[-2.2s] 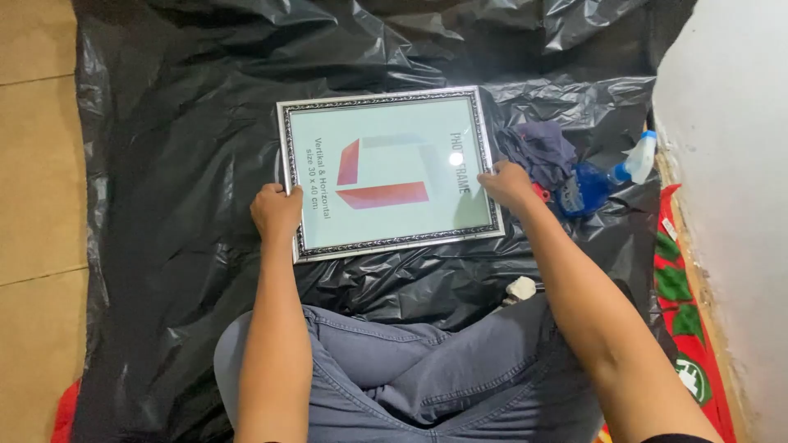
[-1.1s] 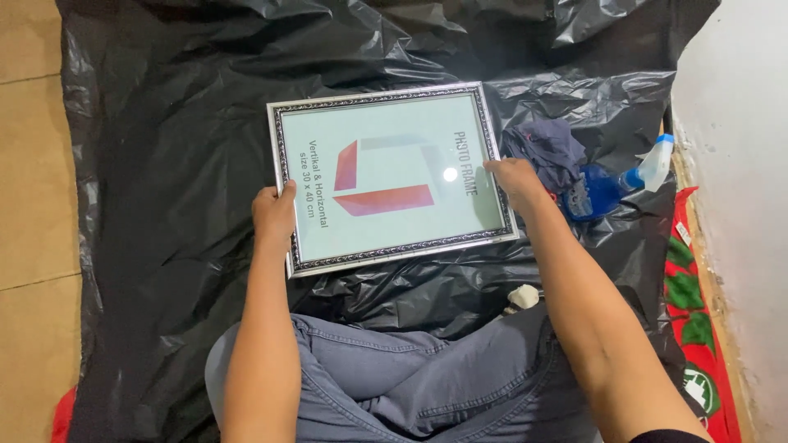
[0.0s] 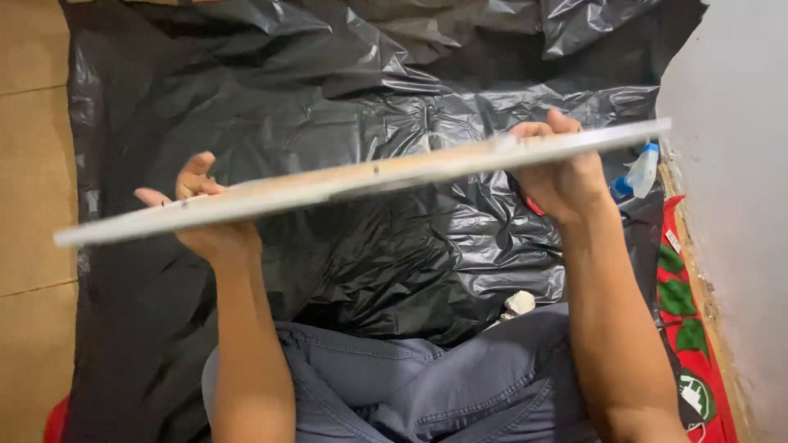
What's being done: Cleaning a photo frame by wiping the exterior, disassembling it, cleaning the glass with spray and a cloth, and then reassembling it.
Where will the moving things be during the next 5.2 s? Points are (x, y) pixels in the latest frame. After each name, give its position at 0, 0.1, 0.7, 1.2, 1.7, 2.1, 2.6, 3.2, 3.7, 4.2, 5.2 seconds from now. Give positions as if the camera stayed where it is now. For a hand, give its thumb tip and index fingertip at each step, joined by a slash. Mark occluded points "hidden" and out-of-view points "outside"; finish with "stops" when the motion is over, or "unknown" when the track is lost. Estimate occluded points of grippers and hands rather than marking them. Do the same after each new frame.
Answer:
silver photo frame with wooden back: (367, 180) (366, 189) (376, 196) (361, 188) (359, 190) (361, 189) (357, 181) stops
thin grey hanging string: hidden (457, 158) (442, 179) (418, 176) (412, 178) (411, 179) (409, 177) (415, 171) (419, 184) (417, 188) (407, 188)
left hand: (164, 193)/(127, 179) (169, 188)/(160, 174) (250, 209)/(244, 166) (262, 203)/(243, 172) (260, 205)/(245, 181) (252, 201)/(229, 172) (384, 237)/(383, 227) (432, 245)/(420, 247) (421, 254)/(412, 244) (421, 251)/(416, 243) (414, 244)/(410, 233)
right hand: (559, 113)/(517, 138) (544, 136)/(508, 124) (495, 176)/(495, 129) (457, 174)/(461, 146) (455, 169)/(466, 151) (460, 172)/(466, 155) (460, 146)/(452, 135) (429, 208)/(431, 208) (426, 228)/(428, 227) (428, 228)/(429, 226) (445, 232)/(424, 238)

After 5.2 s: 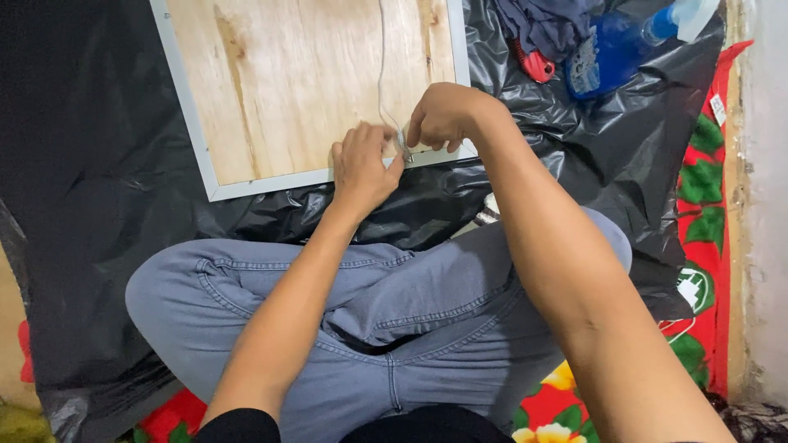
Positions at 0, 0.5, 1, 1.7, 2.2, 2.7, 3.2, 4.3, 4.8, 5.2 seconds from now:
thin grey hanging string: (382, 80) (376, 82) (379, 82) (405, 81) (410, 82) (401, 84) (393, 84) (404, 84) stops
left hand: (398, 155)/(392, 140) (398, 149)/(401, 142) (380, 155)/(379, 152) (401, 151)/(401, 154) (399, 155)/(396, 158) (409, 159)/(400, 152) (402, 160)/(400, 159) (414, 162)/(405, 158) (409, 156)/(409, 158) (407, 154)/(403, 162)
right hand: (438, 140)/(412, 147) (443, 133)/(420, 140) (395, 151)/(419, 152) (428, 143)/(431, 146) (429, 141)/(434, 149) (414, 139)/(423, 148) (420, 145)/(430, 150) (413, 153)/(426, 153) (430, 149)/(422, 148) (429, 150)/(419, 148)

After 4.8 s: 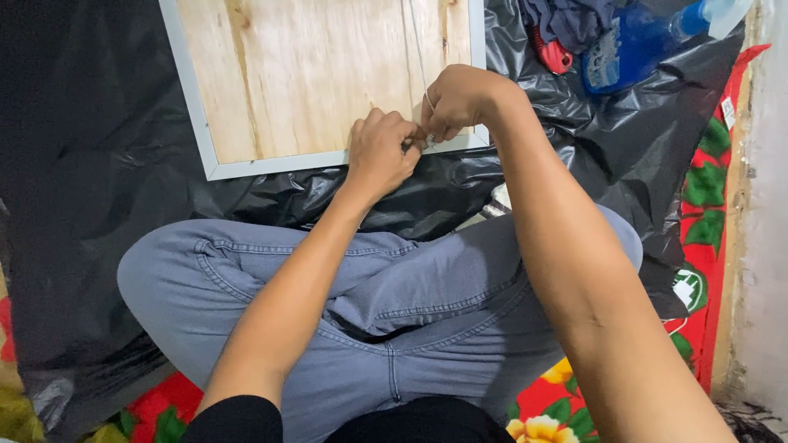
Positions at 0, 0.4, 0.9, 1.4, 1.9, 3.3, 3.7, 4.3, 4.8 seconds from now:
left hand: (418, 142)/(418, 144) (417, 140)/(412, 147) (425, 139)/(412, 140) (416, 140)/(411, 132) (414, 142)/(411, 146) (411, 146)/(409, 142) (401, 133)/(395, 138) (424, 153)/(415, 148) (425, 163)/(409, 144)
right hand: (441, 135)/(432, 134) (440, 136)/(430, 134) (439, 130)/(429, 133) (447, 130)/(428, 127) (444, 130)/(430, 132) (430, 114)/(425, 109) (435, 118)/(433, 119) (437, 114)/(432, 116) (441, 113)/(436, 113)

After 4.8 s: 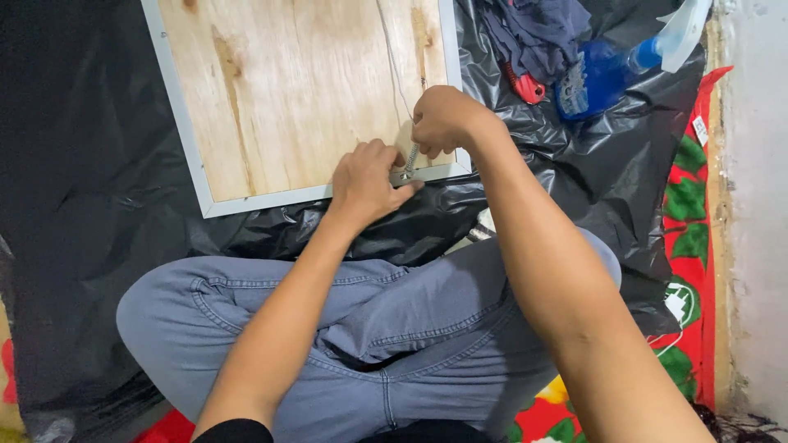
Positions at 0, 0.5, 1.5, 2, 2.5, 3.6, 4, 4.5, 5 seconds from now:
left hand: (413, 185)/(397, 167) (390, 150)/(386, 155) (395, 164)/(393, 168) (397, 165)/(396, 167) (394, 167)/(398, 157) (402, 172)/(399, 158) (408, 178)/(396, 169) (396, 161)/(389, 156) (405, 170)/(399, 167)

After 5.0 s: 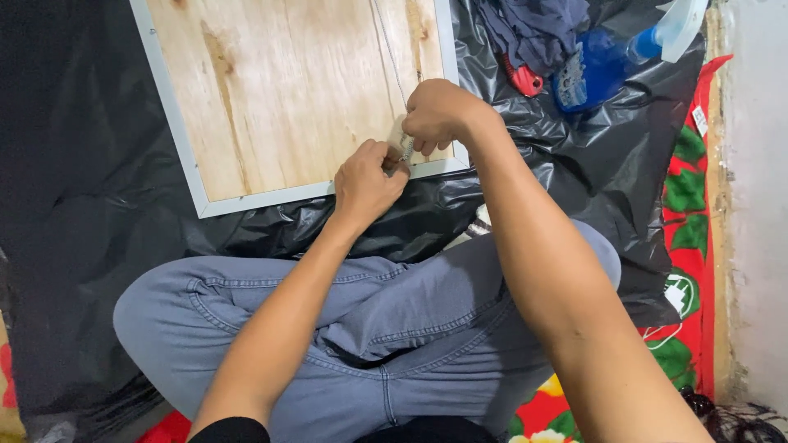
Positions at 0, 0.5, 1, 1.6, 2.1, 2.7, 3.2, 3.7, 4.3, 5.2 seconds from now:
left hand: (400, 167)/(394, 165) (396, 164)/(400, 165) (398, 161)/(394, 144) (407, 169)/(395, 160) (396, 162)/(390, 157) (414, 167)/(401, 137) (409, 168)/(409, 152) (405, 167)/(403, 157) (393, 171)/(384, 177) (408, 165)/(404, 171)
right hand: (425, 125)/(423, 141) (424, 127)/(422, 144) (423, 127)/(421, 143) (424, 126)/(422, 142) (428, 128)/(421, 144) (423, 127)/(421, 142) (416, 134)/(416, 134) (419, 145)/(430, 133) (417, 147)/(413, 144) (414, 150)/(415, 150)

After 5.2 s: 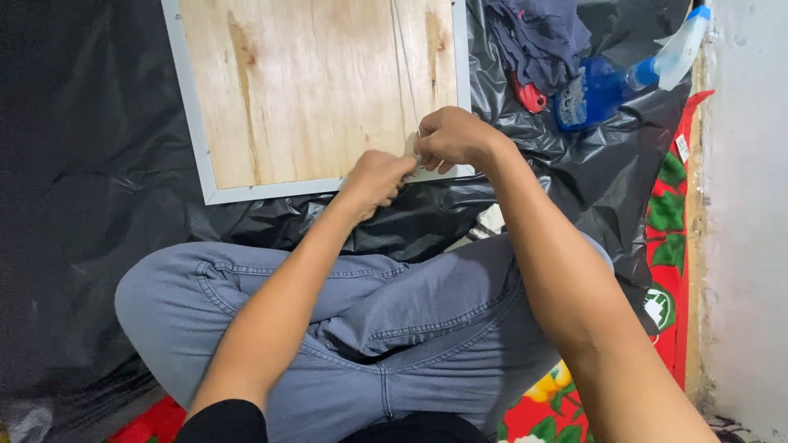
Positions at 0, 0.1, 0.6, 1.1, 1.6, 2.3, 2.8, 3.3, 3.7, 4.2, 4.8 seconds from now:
left hand: (414, 166)/(407, 172) (410, 172)/(404, 172) (385, 130)/(385, 129) (412, 166)/(403, 168) (364, 115)/(362, 96) (413, 159)/(409, 164) (412, 163)/(408, 168) (425, 172)/(414, 157) (420, 171)/(406, 169) (405, 156)/(401, 150) (398, 153)/(398, 138)

